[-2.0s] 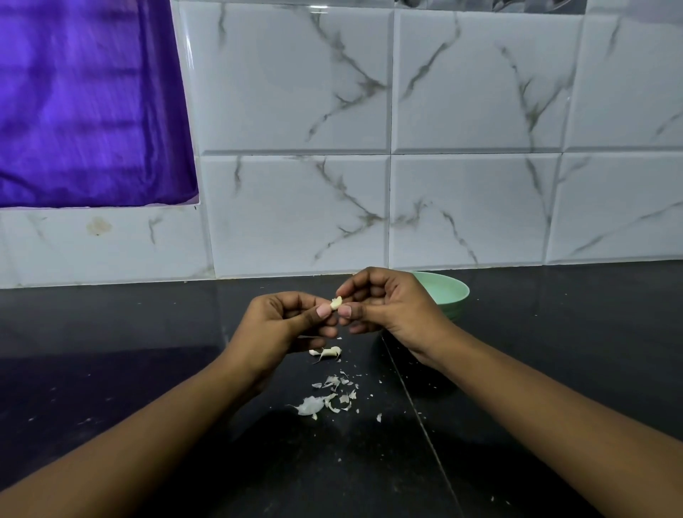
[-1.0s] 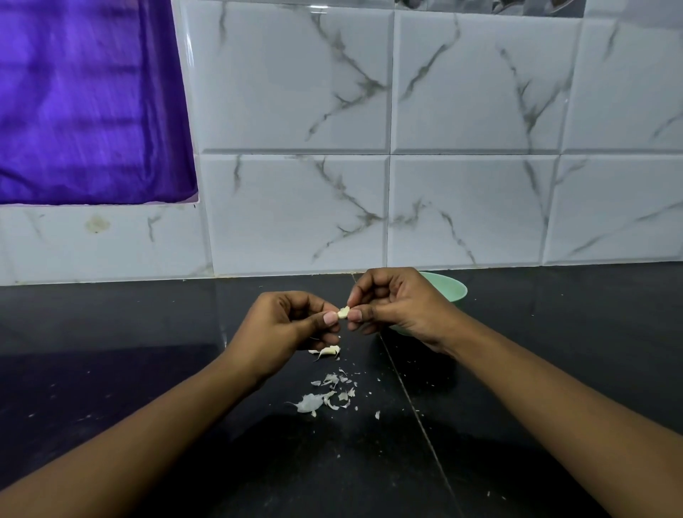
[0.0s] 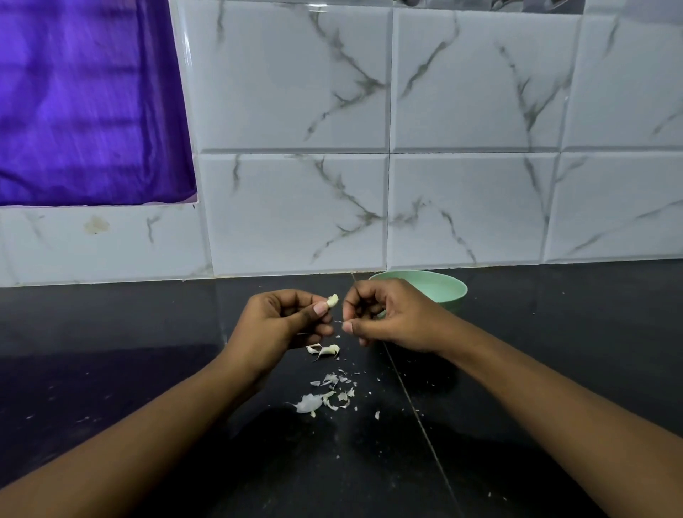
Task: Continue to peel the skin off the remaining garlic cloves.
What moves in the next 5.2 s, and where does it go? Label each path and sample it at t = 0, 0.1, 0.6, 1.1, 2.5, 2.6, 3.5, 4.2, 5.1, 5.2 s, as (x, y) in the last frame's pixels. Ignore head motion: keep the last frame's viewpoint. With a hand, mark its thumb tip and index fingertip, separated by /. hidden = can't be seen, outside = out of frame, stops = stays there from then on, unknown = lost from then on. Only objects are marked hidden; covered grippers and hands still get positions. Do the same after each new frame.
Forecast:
small garlic clove: (332, 301) (332, 299) (333, 307) (335, 313) (335, 317) (339, 319) (336, 312) (338, 307) stops
left hand: (326, 307)/(329, 310) (324, 307)/(327, 309) (329, 313)/(331, 311) (331, 317)/(329, 313) (326, 314)/(328, 322) (330, 315)/(331, 323) (334, 316)/(334, 318) stops
right hand: (342, 325)/(347, 319) (345, 325)/(352, 315) (343, 321)/(333, 339) (346, 330)/(344, 323) (337, 314)/(336, 315) (339, 311)/(338, 316) (338, 309)/(341, 301) (337, 313)/(344, 299) (339, 304)/(338, 304) (339, 305)/(339, 308)

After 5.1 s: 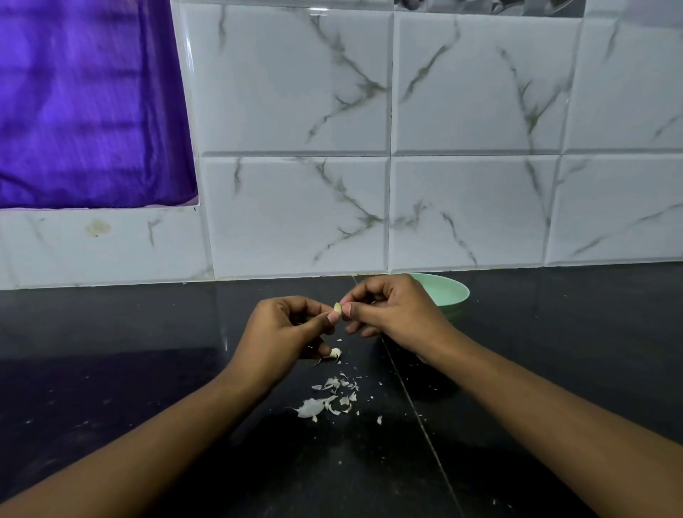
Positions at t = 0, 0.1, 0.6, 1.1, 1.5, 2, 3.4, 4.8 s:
left hand: (336, 315)/(338, 319) (339, 316)/(338, 319) (336, 315)/(343, 319) (331, 307)/(336, 316) (334, 309)/(339, 319) (333, 305)/(339, 321) (329, 303)/(337, 316) (334, 306)/(335, 318)
right hand: (340, 307)/(340, 308) (341, 309)/(341, 311) (337, 311)/(344, 315) (351, 308)/(356, 295) (334, 315)/(345, 286) (331, 309)/(346, 281) (334, 308)/(350, 276) (337, 313)/(346, 283)

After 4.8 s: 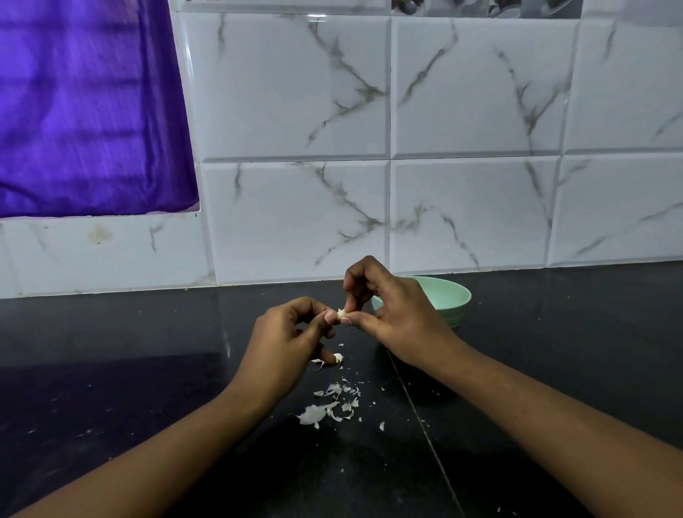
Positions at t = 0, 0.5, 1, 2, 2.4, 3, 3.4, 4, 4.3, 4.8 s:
small garlic clove: (340, 314) (336, 314) (325, 315) (327, 322) (336, 326) (344, 312) (351, 307) (350, 321) (348, 321) (337, 319)
left hand: (334, 311)/(336, 324) (329, 311)/(333, 327) (318, 314)/(323, 329) (318, 310)/(318, 339) (326, 315)/(323, 346) (326, 333)/(344, 329) (341, 360)/(340, 362) (341, 399)/(332, 385) (347, 348)/(324, 354) (338, 325)/(334, 328)
right hand: (338, 318)/(346, 289) (336, 325)/(338, 300) (349, 352)/(342, 346) (342, 339)/(344, 346) (339, 328)/(337, 319) (345, 309)/(347, 309) (353, 301)/(355, 304) (353, 315)/(354, 316) (350, 318)/(351, 317) (339, 321)/(339, 315)

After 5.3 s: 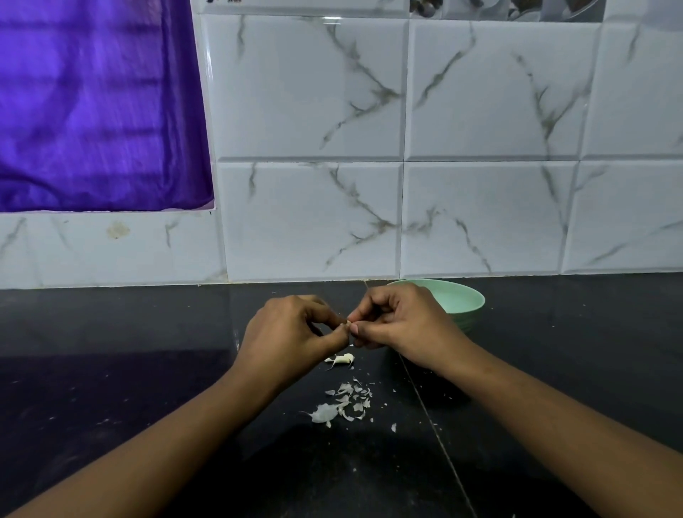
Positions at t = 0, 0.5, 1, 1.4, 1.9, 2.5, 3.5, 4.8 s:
small garlic clove: (348, 325) (348, 325) (352, 327) (348, 328) (347, 335) (352, 326) (351, 328) (362, 323)
left hand: (353, 327)/(349, 335) (342, 327)/(340, 339) (356, 331)/(354, 337) (348, 332)/(345, 338) (330, 325)/(339, 342) (346, 326)/(348, 333) (343, 321)/(347, 330) (335, 345)/(349, 320)
right hand: (348, 329)/(351, 326) (348, 330)/(351, 325) (349, 327)/(354, 325) (344, 330)/(351, 329) (349, 334)/(349, 326) (351, 327)/(350, 321) (345, 324)/(353, 321) (363, 317)/(366, 315)

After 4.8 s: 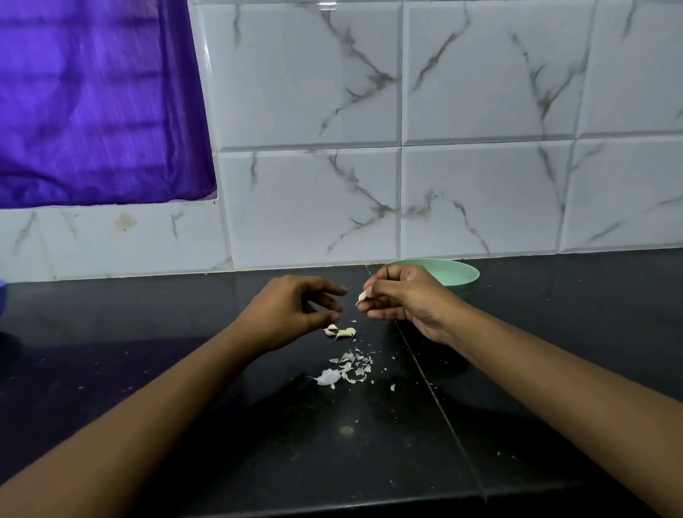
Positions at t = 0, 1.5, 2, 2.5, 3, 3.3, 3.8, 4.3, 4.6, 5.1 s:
small garlic clove: (362, 296) (351, 282) (346, 283) (346, 278) (344, 280) (345, 283) (344, 287) (346, 289) (351, 292) (350, 299)
left hand: (337, 317)/(350, 293) (346, 282)/(347, 281) (341, 283)/(341, 287) (343, 277)/(343, 277) (348, 285)/(340, 278) (337, 284)/(338, 286) (335, 287)/(335, 292) (338, 291)/(340, 295) (343, 294)/(344, 296) (343, 294)/(346, 304)
right hand: (362, 290)/(365, 288) (354, 281)/(349, 281) (346, 287)/(351, 281) (349, 278)/(349, 274) (346, 283)/(346, 279) (343, 289)/(346, 290) (343, 295)/(346, 294) (346, 294)/(348, 287) (353, 292)/(352, 288) (343, 304)/(348, 296)

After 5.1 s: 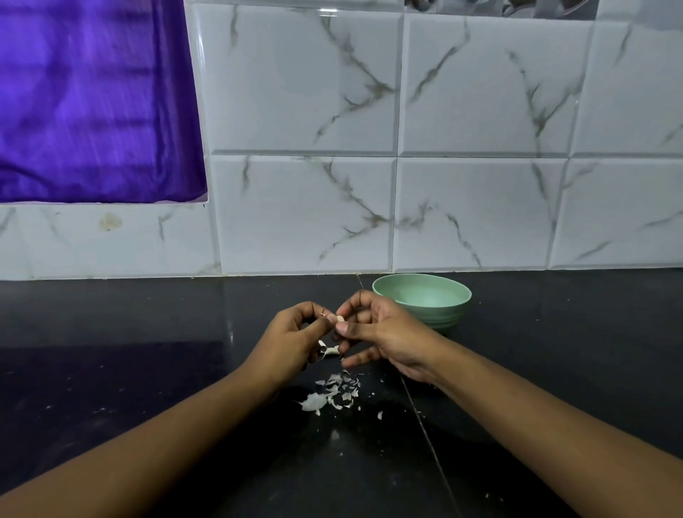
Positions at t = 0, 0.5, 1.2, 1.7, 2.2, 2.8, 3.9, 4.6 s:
small garlic clove: (339, 319) (346, 324) (349, 337) (346, 332) (343, 326) (344, 325) (338, 309) (335, 305)
left hand: (332, 314)/(335, 325) (329, 321)/(329, 329) (341, 362)/(316, 355) (345, 335)/(342, 329) (342, 330)/(337, 325) (345, 326)/(337, 318) (339, 314)/(333, 306) (331, 303)/(338, 310)
right hand: (332, 326)/(338, 317) (341, 326)/(338, 315) (351, 342)/(345, 337) (346, 328)/(341, 338) (345, 328)/(340, 326) (345, 325)/(340, 329) (341, 317)/(334, 303) (339, 309)/(335, 300)

